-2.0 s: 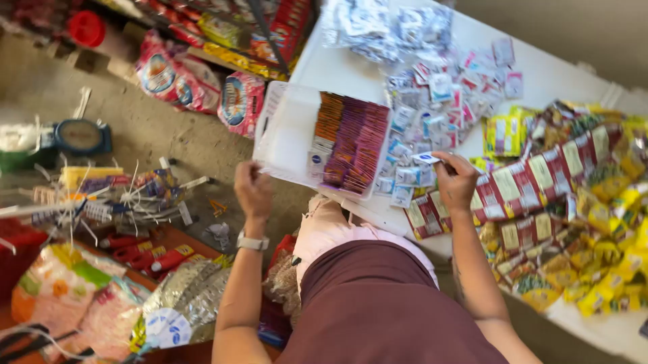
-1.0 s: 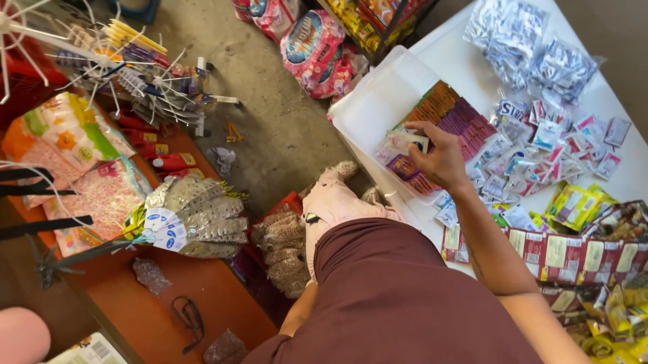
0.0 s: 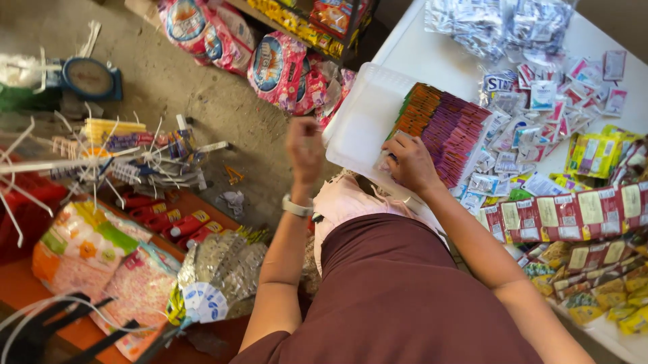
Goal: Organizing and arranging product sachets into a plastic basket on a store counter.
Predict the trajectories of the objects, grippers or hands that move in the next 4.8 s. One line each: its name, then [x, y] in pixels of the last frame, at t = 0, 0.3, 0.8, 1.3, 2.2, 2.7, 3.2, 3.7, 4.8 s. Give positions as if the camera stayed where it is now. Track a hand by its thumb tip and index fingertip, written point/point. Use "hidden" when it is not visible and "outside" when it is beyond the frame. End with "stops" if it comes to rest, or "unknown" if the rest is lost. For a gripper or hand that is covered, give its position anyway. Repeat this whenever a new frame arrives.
white plastic basket: [407, 129] [407, 129] [407, 129] [407, 129] [407, 129] [407, 129] [431, 151] [427, 151] [424, 139]
white Nivea sachet: [386, 160] [395, 168] [408, 169] [408, 169] hidden hidden hidden hidden hidden
white Nivea sachet: hidden hidden hidden [542, 139] [468, 175] [404, 173] [419, 179] [416, 178] [421, 170]
left hand: [317, 128]/[317, 126] [396, 151]/[393, 138] [408, 141]/[393, 126] [487, 175]/[481, 155] [449, 177]/[453, 167] [391, 177]/[385, 164] [407, 183]/[403, 174] [408, 181]/[397, 172] [412, 168]/[405, 172]
right hand: [388, 159]/[386, 150] [426, 161]/[430, 150] [532, 173]/[540, 166] [534, 147]/[559, 132] [489, 181]/[494, 179] [414, 176]/[416, 175] [432, 178]/[437, 174] [428, 178]/[436, 171] [496, 158]/[510, 136]

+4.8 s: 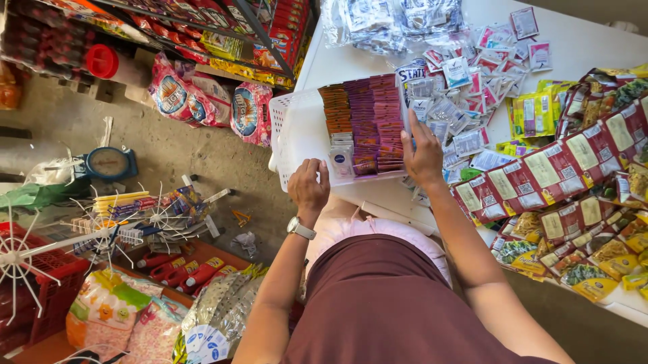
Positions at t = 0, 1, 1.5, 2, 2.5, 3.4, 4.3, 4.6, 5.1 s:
white Nivea sachet: hidden [470, 116] [404, 141] [318, 144] [331, 160] [347, 156] stops
left hand: [323, 161]/[321, 167] [401, 156]/[398, 151] [400, 149]/[405, 143] [328, 146]/[331, 146] [333, 165]/[321, 161] [351, 155]/[338, 139] [432, 167]/[428, 151] [412, 164]/[410, 150] [397, 165]/[397, 153]
right hand: [405, 132]/[412, 108] [483, 114]/[487, 110] [419, 130]/[415, 126] [343, 130]/[334, 125] [339, 154]/[341, 154] [431, 148]/[435, 141] [469, 159]/[476, 153] [458, 160]/[473, 144] [482, 154]/[489, 155]

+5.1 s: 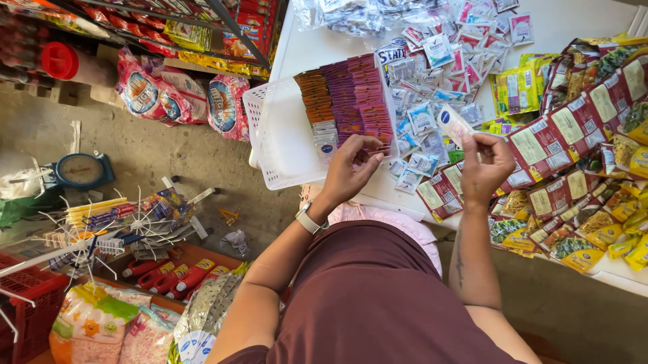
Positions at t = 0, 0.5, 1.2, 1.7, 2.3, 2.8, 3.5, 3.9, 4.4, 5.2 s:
white Nivea sachet: [455, 125] [335, 123] [320, 155] [321, 156] hidden hidden hidden hidden hidden hidden
white Nivea sachet: hidden hidden hidden hidden hidden [441, 147] [368, 139] [302, 134] [317, 155] [322, 154]
left hand: [380, 157]/[379, 144] [331, 136]/[334, 129] [317, 160]/[311, 160] [316, 164]/[311, 172] [373, 148]/[366, 138] [383, 151]/[373, 127] [354, 153]/[357, 149] [295, 147]/[295, 142] [311, 164]/[309, 162] [329, 166]/[310, 152]
right hand: [463, 137]/[471, 138] [364, 142]/[368, 131] [325, 153]/[324, 150] [322, 156]/[322, 147] [431, 131]/[432, 123] [426, 155]/[451, 133] [379, 153]/[367, 144] [325, 149]/[301, 135] [316, 152]/[312, 150] [328, 158]/[319, 128]

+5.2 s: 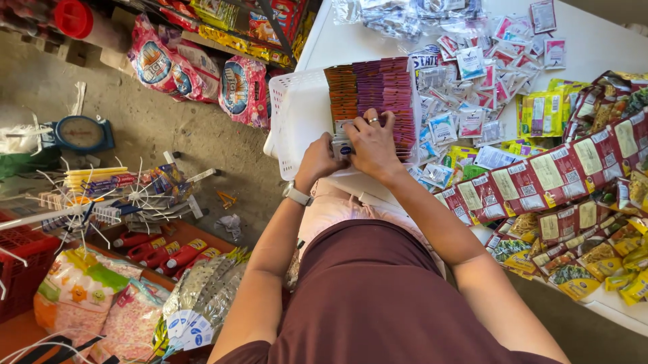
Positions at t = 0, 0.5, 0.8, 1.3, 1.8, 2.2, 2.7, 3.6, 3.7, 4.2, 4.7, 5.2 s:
white Nivea sachet: [344, 150] [344, 146] [346, 138] [343, 144] [349, 137] [350, 141] [355, 139] [358, 140] [358, 140] [358, 140] [358, 140] hidden
blue and white sachet: hidden hidden hidden hidden hidden hidden hidden [514, 109] [529, 106] [531, 100] stops
white Nivea sachet: hidden hidden hidden hidden hidden hidden hidden hidden hidden hidden [494, 132] [360, 126]
left hand: [349, 163]/[331, 146] [352, 156]/[327, 128] [353, 152]/[331, 118] [354, 157]/[329, 122] [356, 146]/[331, 115] [352, 154]/[336, 112] [353, 147]/[335, 105] [352, 143]/[336, 109] [350, 141]/[337, 109] [354, 136]/[346, 108] [351, 140]/[341, 112] [345, 137]/[335, 116]
right hand: [352, 155]/[348, 124] [355, 154]/[350, 120] [356, 152]/[354, 120] [360, 140]/[348, 121] [358, 142]/[354, 110] [382, 132]/[387, 111] [452, 121]/[458, 110] [514, 115]/[525, 109] [530, 114]/[543, 105] [509, 125]/[523, 109] [481, 119]/[487, 111] [361, 137]/[368, 126]

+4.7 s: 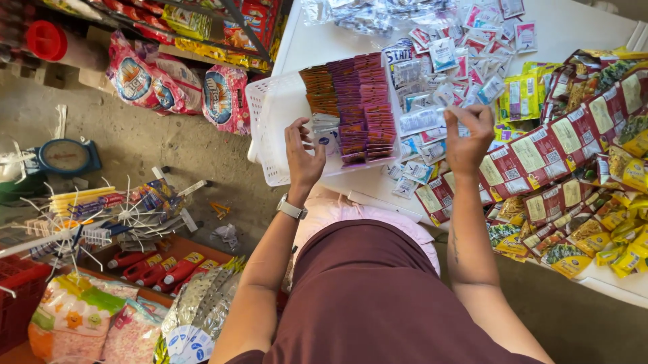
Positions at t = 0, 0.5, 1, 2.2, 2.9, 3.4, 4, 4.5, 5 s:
white Nivea sachet: [461, 125] [330, 130] [326, 131] [323, 145] [332, 145] [332, 145] [332, 145] hidden hidden
white Nivea sachet: [421, 120] [421, 120] [421, 120] [421, 120] [421, 120] [438, 118] [438, 107] [370, 120] [316, 138]
left hand: [319, 145]/[307, 118] [313, 142]/[301, 122] [311, 146]/[303, 126] [327, 148]/[310, 137] [437, 138]/[441, 124] [432, 131]/[437, 115] [447, 113]/[446, 103] [354, 133]/[350, 127] [312, 154]/[301, 147]
right hand: [443, 115]/[448, 106] [326, 142]/[331, 130] [332, 138]/[315, 121] [328, 142]/[328, 133] [435, 129]/[460, 107] [448, 125]/[457, 111] [438, 127]/[441, 118] [385, 112]/[385, 107] [309, 146]/[305, 142]

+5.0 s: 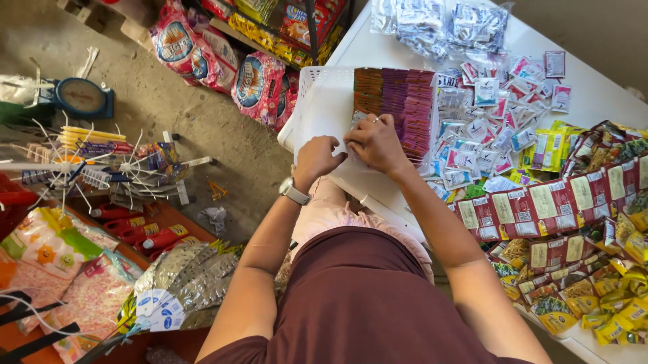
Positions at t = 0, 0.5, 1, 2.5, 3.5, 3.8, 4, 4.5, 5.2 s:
white Nivea sachet: [351, 145] [350, 152] [350, 152] [370, 148] [370, 148] [370, 148] [370, 148] [370, 148] hidden
bunch of blue and pink sachets: hidden hidden hidden hidden [473, 172] [511, 148] [501, 124] stops
white Nivea sachet: hidden hidden hidden hidden hidden hidden [498, 151] [477, 151] [489, 143]
left hand: [346, 158]/[337, 149] [356, 155]/[346, 145] [359, 162]/[346, 141] [453, 142]/[468, 124] [450, 142]/[458, 130] [449, 143]/[457, 132] [449, 143]/[458, 131] [445, 146]/[456, 134] [462, 142]/[461, 135]
right hand: [350, 147]/[347, 143] [354, 144]/[354, 138] [360, 143]/[361, 140] [461, 152]/[479, 131] [455, 177]/[478, 170] [503, 153]/[516, 149] [510, 150]/[534, 141] [456, 166]/[468, 152] [488, 157]/[494, 151]

